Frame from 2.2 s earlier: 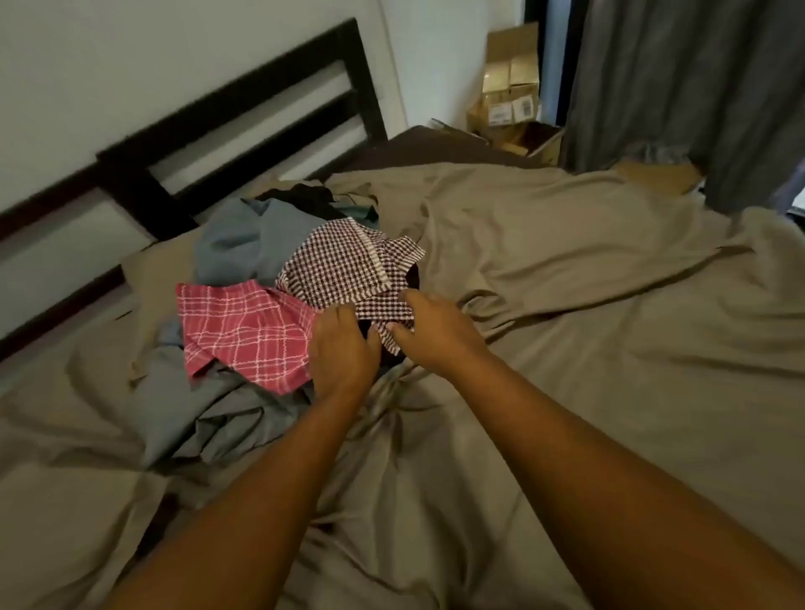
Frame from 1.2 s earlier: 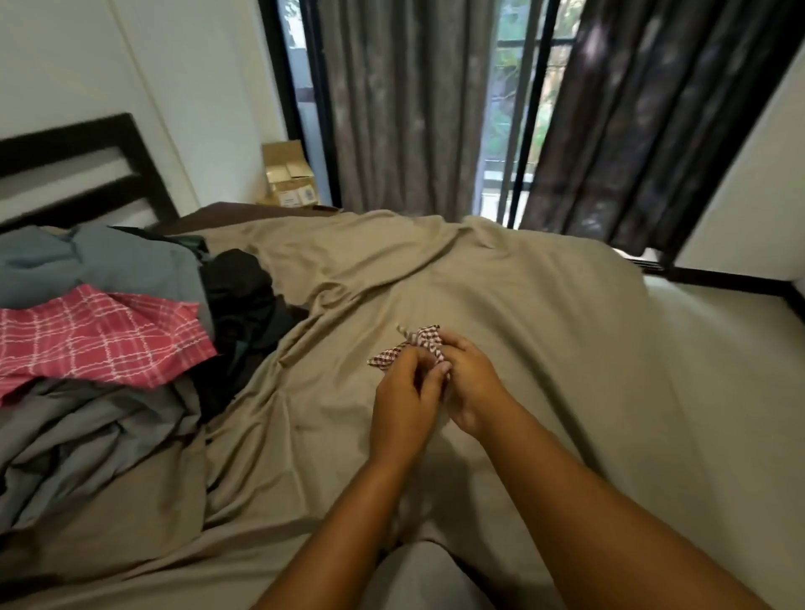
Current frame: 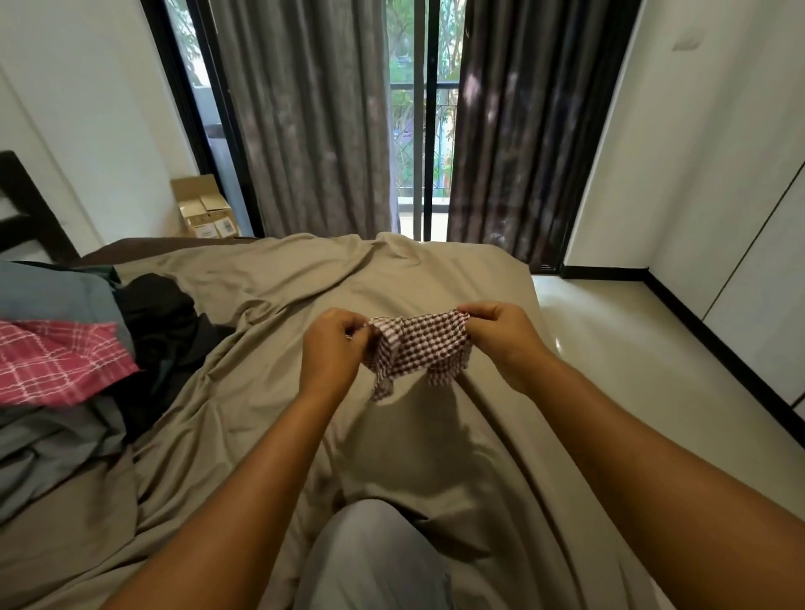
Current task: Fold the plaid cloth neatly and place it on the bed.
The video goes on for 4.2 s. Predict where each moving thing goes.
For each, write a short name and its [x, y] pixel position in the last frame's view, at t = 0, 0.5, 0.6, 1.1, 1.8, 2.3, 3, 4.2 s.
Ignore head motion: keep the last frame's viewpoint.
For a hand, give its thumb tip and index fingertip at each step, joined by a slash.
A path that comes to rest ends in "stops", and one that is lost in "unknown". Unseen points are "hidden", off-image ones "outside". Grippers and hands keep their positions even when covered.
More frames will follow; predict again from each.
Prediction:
maroon and white checkered cloth: [420, 347] [402, 296] [408, 281] [406, 224] [428, 299] [406, 275] [407, 260] [437, 286]
left hand: [363, 330]/[368, 324] [318, 243]/[329, 249] [313, 227]/[323, 227] [300, 168]/[332, 182] [391, 287]/[387, 286] [331, 224]/[336, 228] [320, 207]/[306, 203] [357, 238]/[376, 236]
right hand: [464, 326]/[453, 312] [463, 242]/[456, 261] [468, 224]/[459, 243] [494, 205]/[476, 213] [469, 249]/[455, 262] [484, 222]/[478, 221] [484, 219]/[476, 205] [516, 180]/[499, 195]

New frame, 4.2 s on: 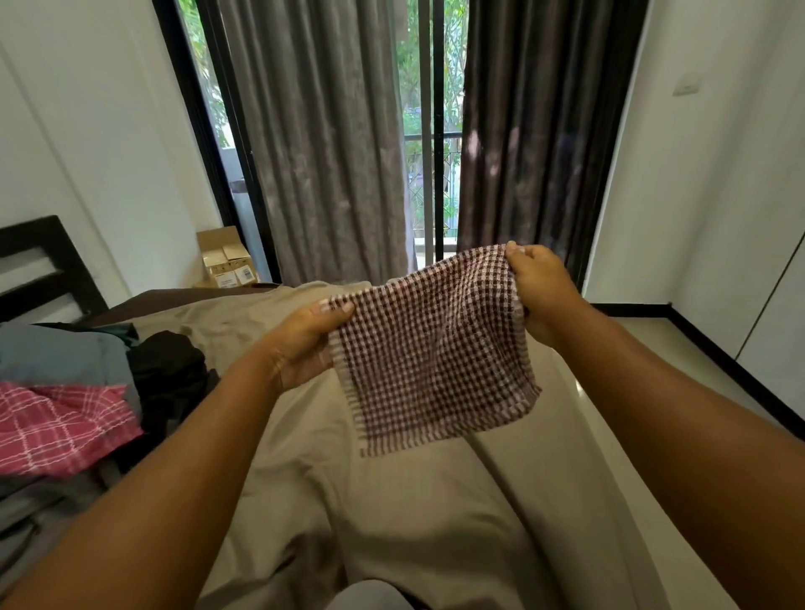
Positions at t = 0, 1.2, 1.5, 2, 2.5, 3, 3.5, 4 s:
maroon and white checkered cloth: [434, 351] [415, 344] [413, 375] [408, 341] [406, 460] [411, 462] [411, 462] [405, 396]
left hand: [352, 306]/[371, 304] [337, 310]/[345, 296] [341, 348]/[350, 340] [356, 375]/[358, 359] [346, 460]/[356, 451] [378, 456]/[354, 432] [360, 440]/[344, 450] [339, 403]/[341, 405]
right hand: [510, 244]/[495, 257] [482, 305]/[467, 295] [474, 350]/[465, 342] [465, 379]/[465, 370] [462, 456]/[458, 442] [449, 456]/[472, 428] [465, 430]/[472, 441] [478, 391]/[471, 395]

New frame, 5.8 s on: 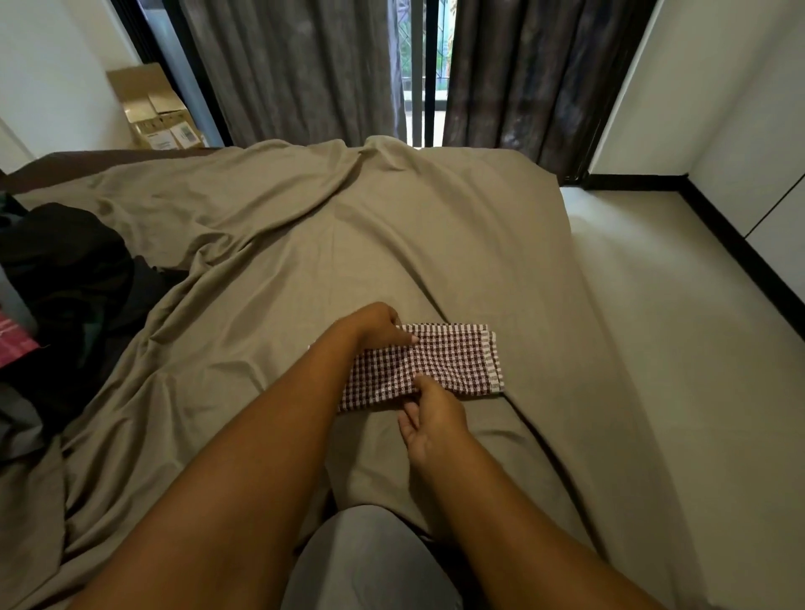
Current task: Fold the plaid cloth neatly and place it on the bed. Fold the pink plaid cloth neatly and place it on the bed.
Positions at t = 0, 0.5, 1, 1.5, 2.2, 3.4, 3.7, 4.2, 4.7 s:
maroon and white checkered cloth: [415, 362] [405, 302] [384, 379] [383, 388] [480, 307] [469, 320] stops
pink plaid cloth: [13, 340] [13, 340] [13, 340] [13, 340] [13, 340] [13, 340] [13, 340] [13, 340] [152, 307]
left hand: [419, 337]/[399, 337] [366, 343]/[365, 340] [351, 384]/[346, 398] [368, 375]/[355, 383] [462, 298]/[448, 269] [421, 348]/[415, 311] [217, 354]/[187, 312] outside [175, 240]/[179, 240]
right hand: [412, 379]/[415, 376] [429, 354]/[423, 356] [413, 378]/[417, 378] [405, 375]/[415, 379] [500, 300]/[518, 282] [452, 340]/[464, 300] [252, 342]/[267, 291] [48, 374]/[71, 320] [199, 267]/[216, 223]

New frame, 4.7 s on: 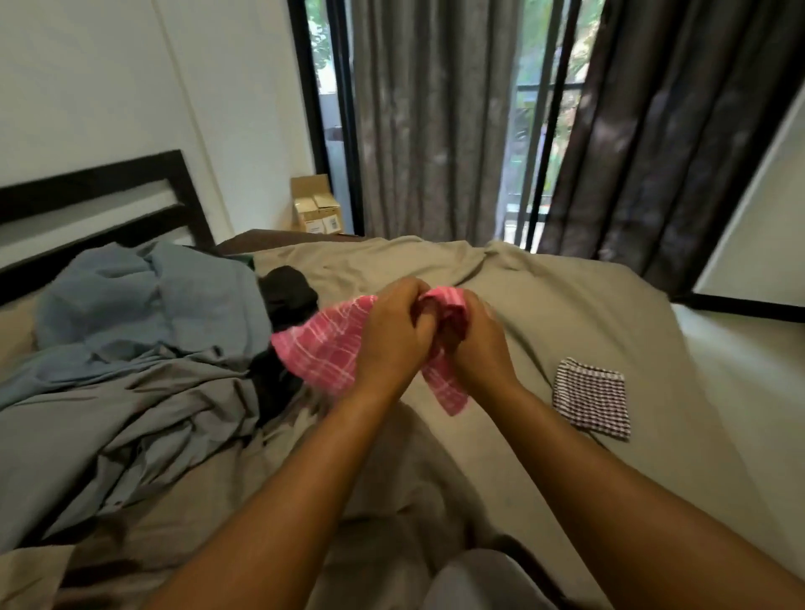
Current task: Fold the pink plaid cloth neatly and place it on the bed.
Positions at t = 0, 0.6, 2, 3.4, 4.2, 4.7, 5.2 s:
pink plaid cloth: [365, 345] [559, 372] [530, 345] [536, 325] [524, 304] [527, 293] [535, 297]
left hand: [439, 302]/[441, 302] [561, 343]/[578, 331] [564, 220]/[581, 242] [450, 266]/[448, 291] [434, 250]/[431, 268] [430, 243]/[430, 253] [450, 259]/[435, 229]
right hand: [440, 321]/[448, 295] [657, 322]/[630, 324] [726, 282]/[704, 309] [792, 254]/[769, 258] [792, 237]/[778, 247] outside/[801, 241] outside

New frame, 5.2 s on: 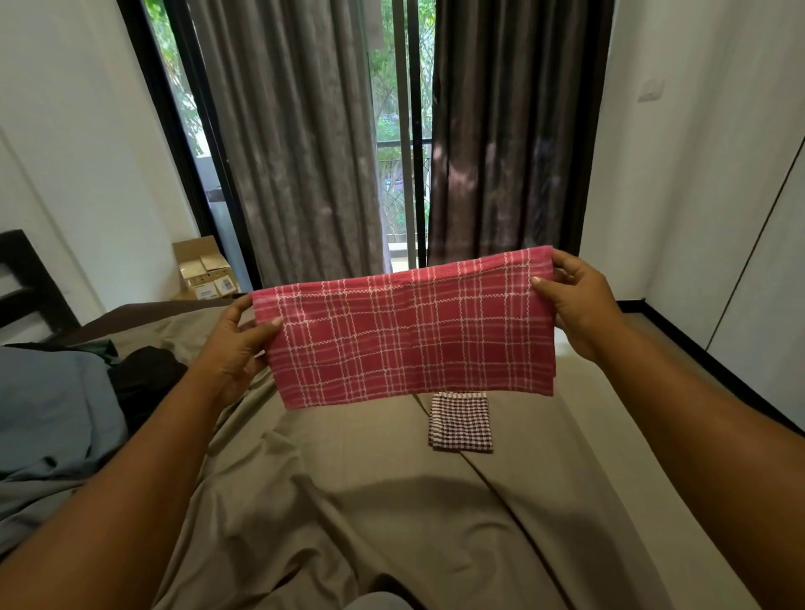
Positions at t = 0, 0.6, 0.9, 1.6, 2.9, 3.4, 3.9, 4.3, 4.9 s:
pink plaid cloth: [410, 333] [396, 373] [377, 398] [375, 485] [356, 485] [312, 486] stops
left hand: [282, 325]/[268, 299] [263, 360]/[265, 355] [237, 441]/[240, 434] [364, 476]/[362, 446] [465, 509]/[451, 451] [274, 498]/[274, 488] [279, 474]/[260, 481] [256, 479]/[248, 475] [288, 481]/[256, 476]
right hand: [536, 278]/[536, 254] [501, 310]/[502, 299] [506, 402]/[500, 394] [363, 480]/[370, 455] [437, 451]/[429, 441] [309, 463]/[316, 432] [353, 464]/[359, 445] [353, 459]/[366, 436] [347, 480]/[371, 457]

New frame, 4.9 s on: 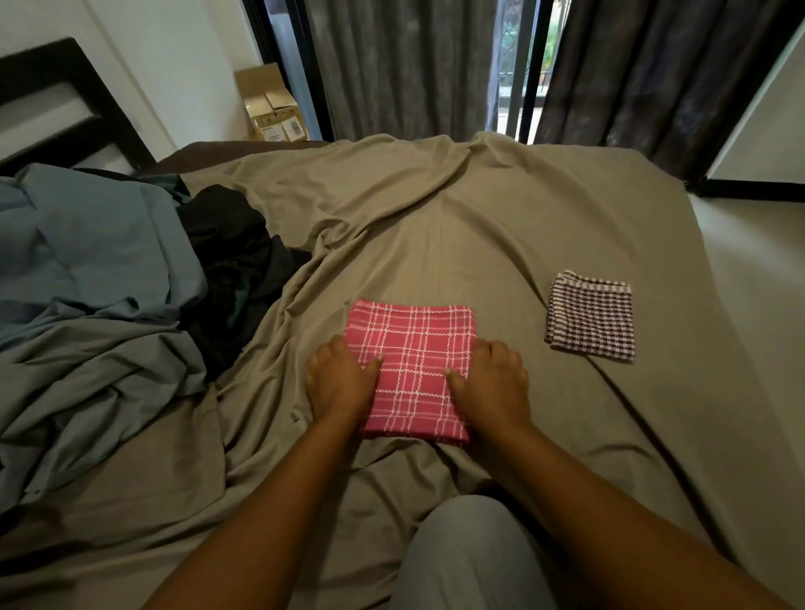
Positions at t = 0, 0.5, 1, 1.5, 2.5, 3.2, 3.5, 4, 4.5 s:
pink plaid cloth: [410, 370] [405, 369] [434, 278] [436, 368] [440, 367] [445, 360] [475, 326] [483, 386] [485, 393]
left hand: [378, 355]/[343, 343] [372, 351]/[358, 355] [377, 259]/[384, 262] [384, 364]/[381, 372] [412, 360]/[399, 329] [455, 342]/[436, 333] [479, 290]/[469, 292] [459, 374]/[447, 392] [480, 392]/[483, 356]
right hand: [446, 366]/[473, 344] [459, 358]/[461, 363] [506, 274]/[496, 275] [496, 362]/[497, 373] [467, 370]/[494, 333] [452, 378]/[451, 378] [519, 314]/[509, 311] [513, 390]/[505, 404] [493, 402]/[506, 361]

